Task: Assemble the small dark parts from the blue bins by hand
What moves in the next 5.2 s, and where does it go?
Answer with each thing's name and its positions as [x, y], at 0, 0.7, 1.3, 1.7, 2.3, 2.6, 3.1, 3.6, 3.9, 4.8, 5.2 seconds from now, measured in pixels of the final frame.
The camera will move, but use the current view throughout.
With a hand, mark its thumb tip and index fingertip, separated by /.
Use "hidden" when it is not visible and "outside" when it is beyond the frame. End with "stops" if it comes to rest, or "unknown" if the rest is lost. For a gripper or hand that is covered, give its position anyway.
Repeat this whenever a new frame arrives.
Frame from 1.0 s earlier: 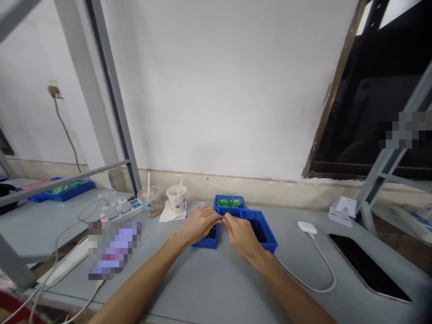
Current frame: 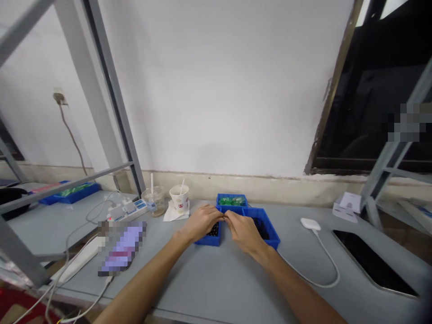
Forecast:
left hand: [224, 219]/[224, 220] [223, 217]/[222, 220] [224, 218]/[223, 220] [225, 220]/[223, 222] [217, 213]/[216, 214] [212, 210]/[210, 210] [221, 217]/[225, 215] [225, 220]/[225, 220] [225, 220]/[226, 219] [219, 212]/[218, 214] [211, 204]/[212, 203]
right hand: [226, 218]/[225, 224] [226, 217]/[224, 220] [226, 218]/[226, 223] [226, 220]/[226, 226] [231, 218]/[228, 220] [228, 220]/[227, 220] [231, 218]/[224, 221] [229, 219]/[226, 219] [229, 219]/[225, 218] [236, 209]/[232, 213] [235, 219]/[233, 221]

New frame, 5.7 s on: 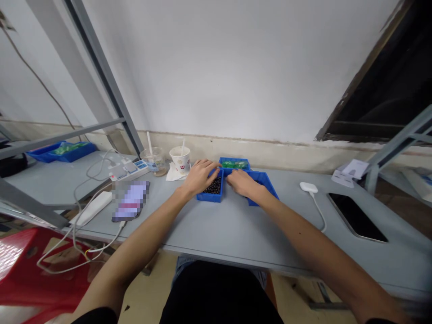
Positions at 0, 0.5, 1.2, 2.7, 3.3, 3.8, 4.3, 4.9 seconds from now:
left hand: [219, 170]/[222, 167] [225, 179]/[228, 179] [225, 179]/[228, 179] [227, 180]/[229, 182] [226, 173]/[230, 171] [226, 174]/[230, 172] [222, 172]/[228, 170] [222, 173]/[228, 171]
right hand: [232, 181]/[231, 186] [235, 180]/[227, 184] [231, 180]/[230, 180] [230, 182]/[230, 181] [261, 158]/[260, 165] [233, 174]/[232, 176] [235, 176]/[231, 177] [230, 176]/[226, 178]

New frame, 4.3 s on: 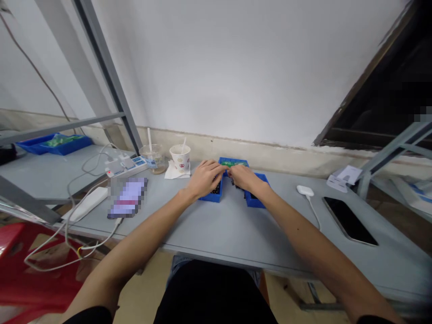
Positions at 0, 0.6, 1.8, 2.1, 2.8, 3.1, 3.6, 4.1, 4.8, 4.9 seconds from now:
left hand: [223, 172]/[228, 170] [222, 173]/[228, 171] [230, 179]/[231, 179] [231, 180]/[231, 181] [232, 182]/[232, 184] [228, 175]/[228, 175] [212, 171]/[212, 171] [217, 172]/[218, 169] [223, 175]/[224, 173] [225, 177]/[225, 175]
right hand: [234, 177]/[231, 177] [230, 176]/[225, 178] [234, 178]/[233, 180] [235, 178]/[235, 182] [235, 178]/[235, 188] [240, 174]/[238, 185] [250, 171]/[248, 182] [242, 176]/[238, 181] [232, 172]/[230, 174] [232, 171]/[231, 170]

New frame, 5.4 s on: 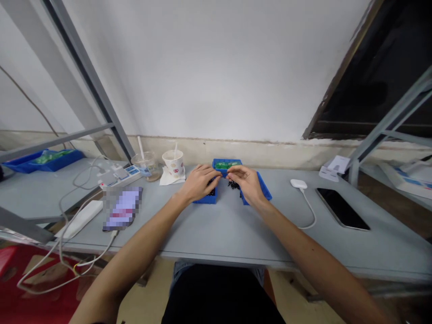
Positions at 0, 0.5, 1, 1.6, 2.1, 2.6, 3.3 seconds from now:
right hand: [226, 173]/[228, 172] [225, 176]/[226, 174] [224, 174]/[230, 186] [224, 177]/[228, 185] [223, 178]/[225, 183] stops

